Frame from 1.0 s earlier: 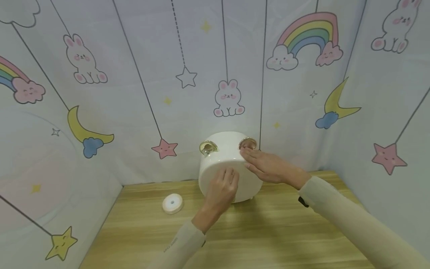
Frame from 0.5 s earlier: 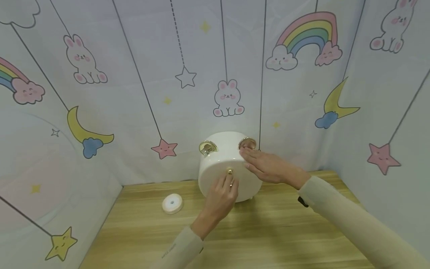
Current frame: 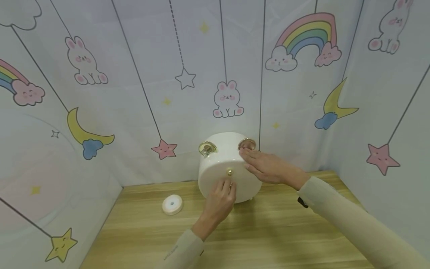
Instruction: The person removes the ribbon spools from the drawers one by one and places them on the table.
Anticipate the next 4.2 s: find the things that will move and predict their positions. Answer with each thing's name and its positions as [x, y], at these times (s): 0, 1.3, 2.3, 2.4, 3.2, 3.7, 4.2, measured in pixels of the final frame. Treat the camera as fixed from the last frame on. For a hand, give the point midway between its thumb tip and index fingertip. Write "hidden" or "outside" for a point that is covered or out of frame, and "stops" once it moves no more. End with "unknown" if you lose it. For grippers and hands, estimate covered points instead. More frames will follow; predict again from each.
left hand: [228, 185] [228, 184] [228, 184] [228, 184] [228, 187] [229, 193] [229, 198]

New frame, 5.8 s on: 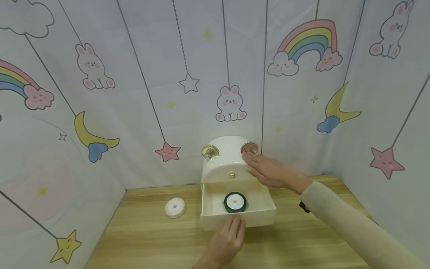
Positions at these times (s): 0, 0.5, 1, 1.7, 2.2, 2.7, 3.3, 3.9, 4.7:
left hand: [237, 220] [237, 224] [236, 225] [238, 225] [238, 225] [239, 223] [237, 211] [234, 200] [236, 198]

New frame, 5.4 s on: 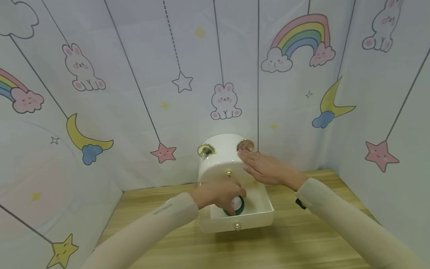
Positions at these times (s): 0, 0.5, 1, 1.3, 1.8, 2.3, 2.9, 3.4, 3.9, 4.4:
dark green ribbon spool: [233, 204] [234, 203] [233, 204] [233, 204] [233, 203] [233, 204] [231, 204] [229, 202] [225, 200] [213, 196]
left hand: [235, 206] [235, 205] [233, 206] [232, 206] [231, 206] [231, 206] [230, 206] [229, 203] [225, 201] [214, 196]

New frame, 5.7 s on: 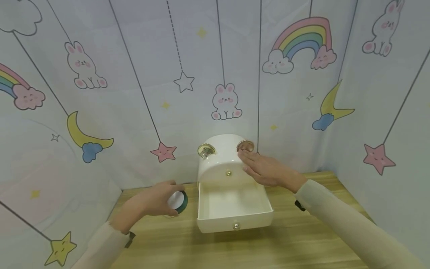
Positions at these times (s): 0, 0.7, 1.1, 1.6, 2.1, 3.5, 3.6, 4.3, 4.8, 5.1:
dark green ribbon spool: [177, 201] [159, 204] [154, 205] [150, 206] [149, 207] [146, 210] stops
left hand: [179, 203] [162, 205] [156, 205] [152, 204] [151, 205] [153, 199] [153, 197] [172, 192] [195, 201] [207, 210]

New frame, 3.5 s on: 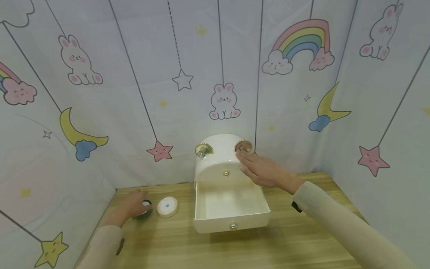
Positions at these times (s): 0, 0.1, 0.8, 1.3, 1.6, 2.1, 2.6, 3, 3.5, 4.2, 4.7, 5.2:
white middle drawer with gold knob: [232, 208] [232, 208] [232, 208] [232, 208] [232, 208] [232, 208] [232, 208] [232, 208] [232, 208] [232, 208] [231, 201] [229, 196]
left hand: [148, 199] [149, 197] [168, 192] [192, 201] [205, 210] [223, 225] [236, 236] [236, 231] [234, 228] [231, 224] [228, 213] [226, 201]

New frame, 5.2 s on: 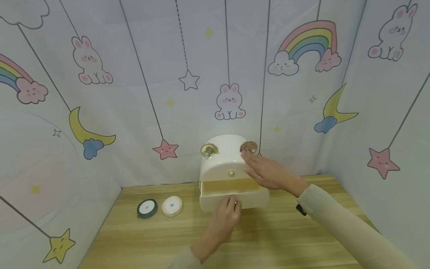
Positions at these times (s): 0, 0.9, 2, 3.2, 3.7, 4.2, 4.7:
left hand: [231, 201] [228, 187] [230, 190] [229, 201] stops

